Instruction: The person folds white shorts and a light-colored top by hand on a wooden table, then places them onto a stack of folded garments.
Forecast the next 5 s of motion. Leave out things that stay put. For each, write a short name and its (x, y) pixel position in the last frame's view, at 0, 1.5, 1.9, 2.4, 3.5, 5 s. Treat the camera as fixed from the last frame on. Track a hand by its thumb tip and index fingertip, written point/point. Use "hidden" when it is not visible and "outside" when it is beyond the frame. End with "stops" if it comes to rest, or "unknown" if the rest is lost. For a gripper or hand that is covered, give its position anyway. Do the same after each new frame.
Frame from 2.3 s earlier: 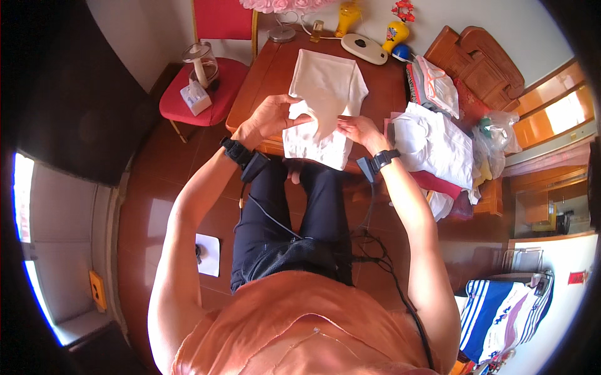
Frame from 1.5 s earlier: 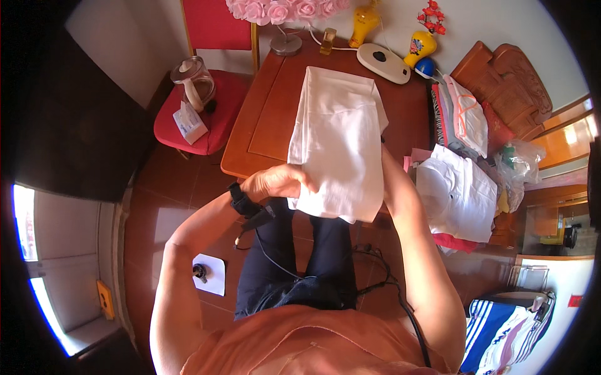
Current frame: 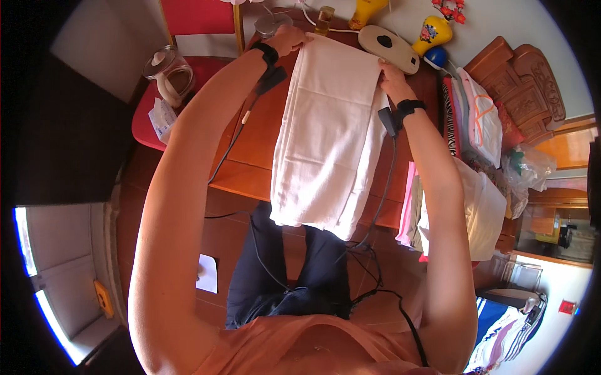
white shorts: (329, 136) (331, 142) (326, 157) (327, 157) (327, 163) (327, 163)
left hand: (311, 38)/(304, 44) (305, 66)/(302, 57) (288, 109)/(287, 106) (290, 127)/(300, 113) (289, 116)/(291, 110) (318, 173)/(334, 148)
right hand: (377, 54)/(376, 55) (375, 81)/(377, 72) (376, 129)/(371, 127) (355, 142)/(348, 130) (373, 133)/(369, 127) (347, 163)/(348, 143)

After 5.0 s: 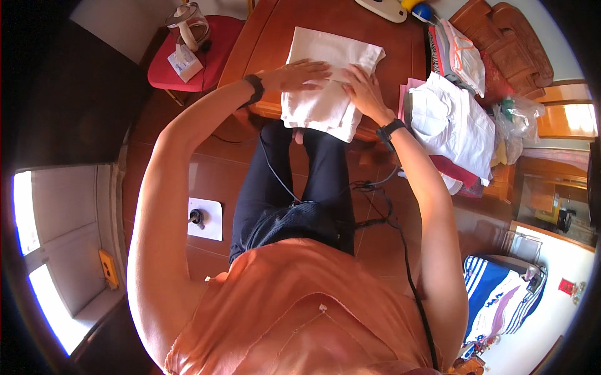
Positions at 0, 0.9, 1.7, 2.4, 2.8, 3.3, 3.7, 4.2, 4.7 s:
white shorts: (329, 82) (328, 81) (326, 84) (329, 83) (330, 83) (330, 81) (330, 67) stops
left hand: (321, 88)/(334, 69) (290, 106)/(305, 90) (306, 29)/(299, 24) (298, 86)/(310, 66) (287, 107)/(310, 92) (282, 101)/(301, 89) (300, 56)/(294, 56) (306, 50)/(302, 43) (321, 68)/(326, 48)
right hand: (346, 84)/(346, 68) (334, 116)/(332, 106) (360, 40)/(366, 37) (359, 98)/(356, 79) (362, 121)/(349, 101) (358, 116)/(353, 102) (359, 70)/(359, 71) (363, 60)/(369, 59) (338, 63)/(347, 48)

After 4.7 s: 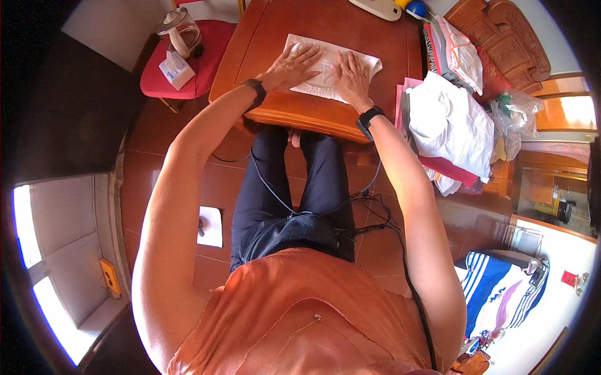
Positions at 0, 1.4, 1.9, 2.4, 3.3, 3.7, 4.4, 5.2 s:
white shorts: (329, 69) (323, 82) (322, 89) (490, 129) (476, 134) (467, 127) stops
left hand: (315, 71)/(320, 50) (298, 73)/(298, 78) (283, 63)/(293, 64) (458, 86)/(461, 85) (473, 128)/(483, 118) (468, 128)/(477, 118) (462, 128)/(470, 118) (471, 128)/(479, 117)
right hand: (332, 64)/(341, 49) (345, 89)/(341, 84) (375, 102)/(369, 105) (506, 137)/(509, 125) (481, 127)/(489, 118) (474, 129)/(482, 120) (475, 131)/(482, 122) (477, 137)/(483, 130)

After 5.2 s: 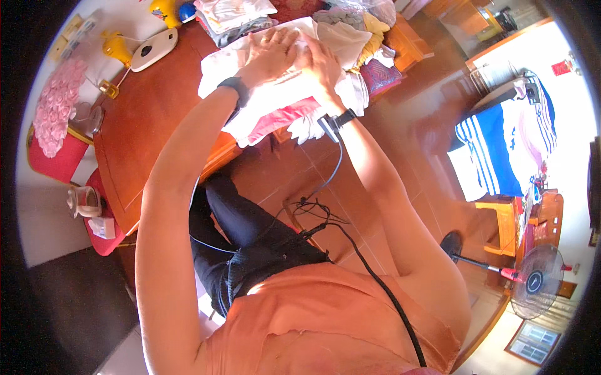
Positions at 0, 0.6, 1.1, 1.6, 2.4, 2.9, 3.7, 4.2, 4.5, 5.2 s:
white shorts: (277, 56) (258, 68) stops
cream-colored garment: (346, 42) (357, 37) (358, 101) (385, 91) (155, 231) (152, 222) (162, 215) (149, 205) (140, 216) (122, 229)
left hand: (295, 46)/(295, 28) (297, 48)/(294, 33) (297, 46)/(295, 34) (301, 54)/(299, 29) (105, 192)/(108, 171) (95, 185)/(104, 175) (99, 191)/(103, 175) (70, 215)/(79, 201) (55, 234)/(57, 227) (72, 236)/(69, 218)
right hand: (305, 48)/(306, 34) (336, 48)/(337, 50) (347, 67)/(346, 66) (413, 64)/(408, 60) (121, 119)/(110, 124) (116, 194)/(124, 167) (144, 159)/(144, 153) (198, 121)/(200, 104) (186, 107)/(185, 101) (68, 127)/(63, 128)

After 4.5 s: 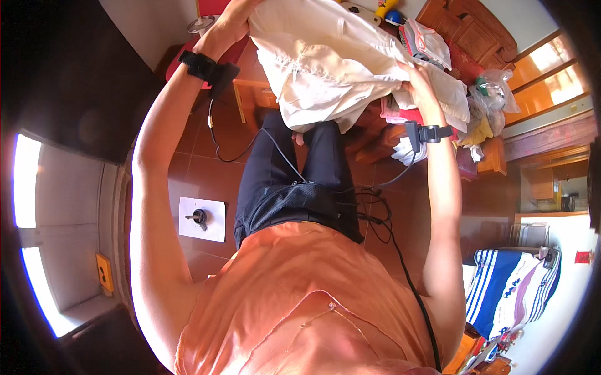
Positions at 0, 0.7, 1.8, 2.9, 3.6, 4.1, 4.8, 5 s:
cream-colored garment: (324, 66) (318, 51) (316, 96) (266, 173) (264, 179) (313, 143) (318, 140) (328, 142)
left hand: outside (273, 6)/(278, 1) (271, 67)/(269, 60) (292, 110)/(300, 102) (226, 161)/(235, 147) (268, 156)/(284, 140) (258, 134)/(261, 97) (308, 149)/(318, 127)
right hand: (400, 61)/(395, 59) outside (384, 76)/(375, 64) (257, 189)/(240, 179) (227, 255)/(216, 251) (373, 91)/(367, 86) (370, 96)/(366, 95) (365, 103)/(359, 101)

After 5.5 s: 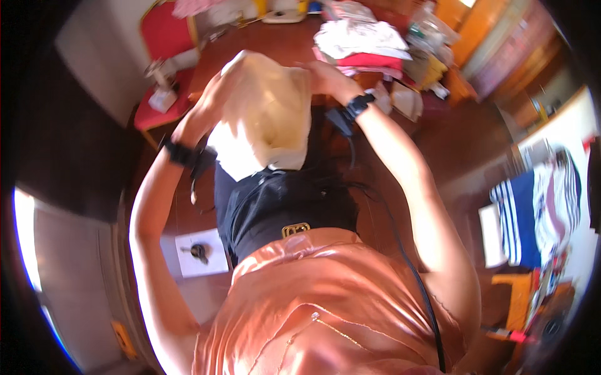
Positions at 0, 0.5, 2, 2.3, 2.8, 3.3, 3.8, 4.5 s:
cream-colored garment: (263, 114) (244, 105) (240, 145) (233, 151) (252, 138) (243, 112) (190, 150) (188, 180)
left hand: (235, 64)/(253, 65) (231, 48)/(238, 43) (227, 136)/(228, 125) (208, 158)/(213, 142) (265, 139)/(273, 123) (117, 158)/(123, 148) (110, 185)/(115, 171) (109, 249)/(106, 237)
right hand: (303, 61)/(292, 60) (268, 94)/(270, 86) (202, 156)/(215, 153) (197, 190)/(199, 186) (254, 98)/(250, 106) (363, 60)/(353, 60) (322, 85)/(313, 91) (253, 137)/(253, 141)

